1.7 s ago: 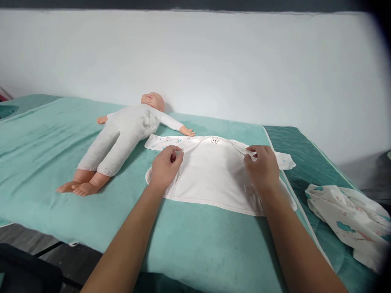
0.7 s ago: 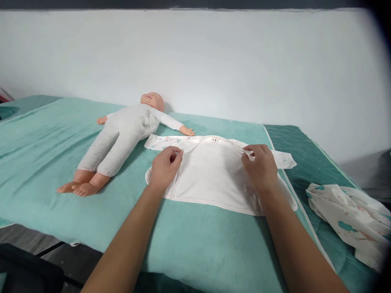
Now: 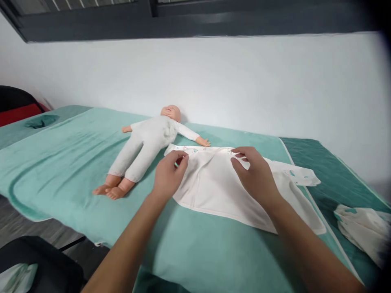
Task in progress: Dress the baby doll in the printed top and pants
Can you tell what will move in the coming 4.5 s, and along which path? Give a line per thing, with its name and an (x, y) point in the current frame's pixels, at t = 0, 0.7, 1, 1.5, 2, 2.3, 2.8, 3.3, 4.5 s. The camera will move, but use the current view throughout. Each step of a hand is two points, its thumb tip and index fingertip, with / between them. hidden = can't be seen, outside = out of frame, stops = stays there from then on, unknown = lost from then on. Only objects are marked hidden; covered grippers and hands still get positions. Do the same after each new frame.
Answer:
baby doll: (152, 136) (155, 136) (176, 129) (238, 160) (239, 166) (235, 172) (243, 174) (255, 181) (257, 182)
printed baby top: (226, 184) (226, 184) (226, 184) (226, 184) (226, 184) (226, 184) (210, 185) (216, 184) (218, 189)
left hand: (186, 157)/(187, 158) (137, 137)/(144, 142) (158, 131)/(165, 134) (234, 168)/(228, 160) (216, 173)/(223, 170) (215, 174)/(222, 171) (203, 160)/(204, 159) (189, 153)/(191, 153) (205, 160)/(207, 161)
right hand: (236, 159)/(232, 153) (164, 111)/(171, 122) (185, 106)/(193, 114) (239, 128)/(242, 132) (228, 127)/(228, 124) (199, 152)/(200, 145) (207, 146)/(208, 140) (211, 154)/(213, 150) (215, 154)/(220, 152)

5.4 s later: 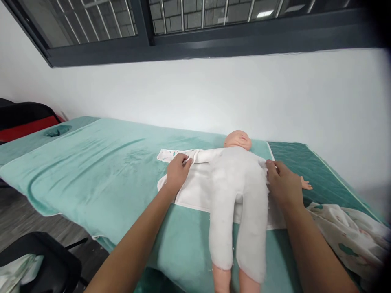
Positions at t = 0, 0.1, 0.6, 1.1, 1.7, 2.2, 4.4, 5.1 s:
baby doll: (239, 177) (239, 177) (221, 171) (226, 173) (221, 172) (221, 172) (207, 163) (214, 176)
printed baby top: (202, 184) (201, 183) (247, 200) (251, 203) (208, 166) (208, 166) (250, 180) (234, 171)
left hand: (191, 160)/(189, 160) (195, 159)/(194, 160) (212, 143)/(209, 148) (224, 164)/(226, 159) (222, 206)/(222, 202) (221, 152)/(220, 146) (245, 167)/(243, 164) (242, 144)/(238, 147)
right hand: (268, 161)/(266, 164) (268, 161)/(263, 163) (247, 167)/(244, 160) (240, 173)/(237, 160) (240, 173)/(236, 159) (238, 170)/(236, 157) (303, 150)/(292, 154) (252, 177)/(244, 152)

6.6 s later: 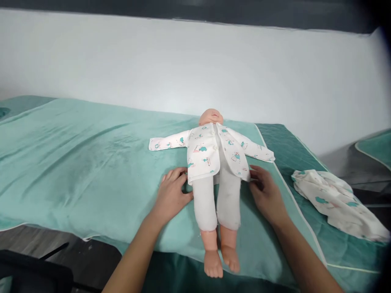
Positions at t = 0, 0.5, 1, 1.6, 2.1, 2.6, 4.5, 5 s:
printed baby top: (214, 150) (214, 150) (214, 150) (214, 151) (213, 153) (213, 153) (214, 143) (217, 142)
left hand: (189, 189)/(192, 180) (189, 183)/(192, 183) (186, 186)/(189, 188) (187, 182)/(188, 185) (182, 186)/(185, 184) (181, 187)/(185, 183) (178, 138)/(167, 134) (169, 137)/(158, 136)
right hand: (248, 179)/(249, 165) (247, 181)/(246, 171) (246, 178)/(240, 161) (235, 185)/(225, 173) (229, 143)/(228, 133) (220, 134)/(217, 126) (247, 137)/(242, 136) (244, 139)/(243, 138)

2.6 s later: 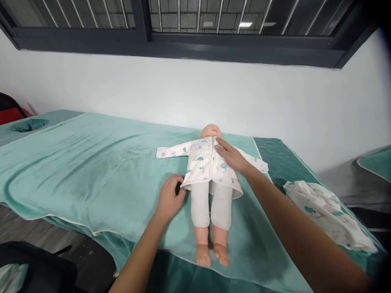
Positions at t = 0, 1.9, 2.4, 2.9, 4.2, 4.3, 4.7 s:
printed baby top: (211, 161) (213, 153) (215, 152) (215, 151) (236, 146) (250, 148) (280, 204)
left hand: (182, 189)/(185, 185) (182, 147)/(173, 144) (174, 146)/(165, 145) (172, 149)/(161, 144) (205, 154)/(206, 154) (194, 149)/(195, 151) (182, 165)/(179, 172)
right hand: (216, 145)/(214, 138) (241, 148)/(238, 148) (240, 151)/(239, 149) (238, 155)/(238, 154) (235, 157)/(232, 158) (248, 155)/(244, 157) (280, 188)/(277, 182)

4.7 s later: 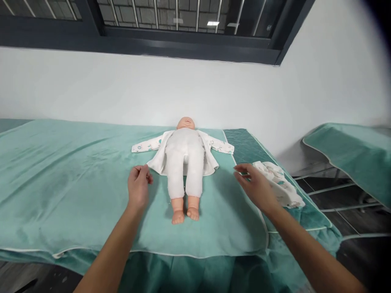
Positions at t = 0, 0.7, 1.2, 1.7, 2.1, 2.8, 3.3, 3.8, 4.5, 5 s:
printed baby pants: (280, 183) (248, 180) (205, 198) (164, 228) (167, 214) (198, 210) (181, 202) (178, 203) (184, 215) (183, 220)
left hand: (148, 165)/(146, 173) (218, 213)/(214, 188) (182, 203)/(182, 193) unknown
right hand: (237, 172)/(236, 168) (263, 170)/(256, 164) (229, 171)/(216, 147) unknown

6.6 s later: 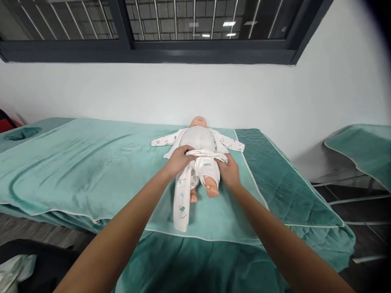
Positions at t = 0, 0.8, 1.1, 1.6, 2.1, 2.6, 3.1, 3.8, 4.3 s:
left hand: (198, 157)/(198, 155) (194, 158)/(195, 157) (189, 159)/(193, 155) (191, 165)/(193, 158) (188, 154)/(187, 157) (190, 162)/(190, 158) (190, 159)/(192, 155) (194, 158)/(197, 156) (193, 154)/(197, 154)
right hand: (215, 159)/(217, 159) (197, 148)/(200, 153) (197, 151)/(201, 151) (197, 152)/(195, 151) (190, 161)/(188, 156) (193, 153)/(190, 151) (196, 153)/(192, 150) (197, 155)/(192, 152) (194, 159)/(189, 156)

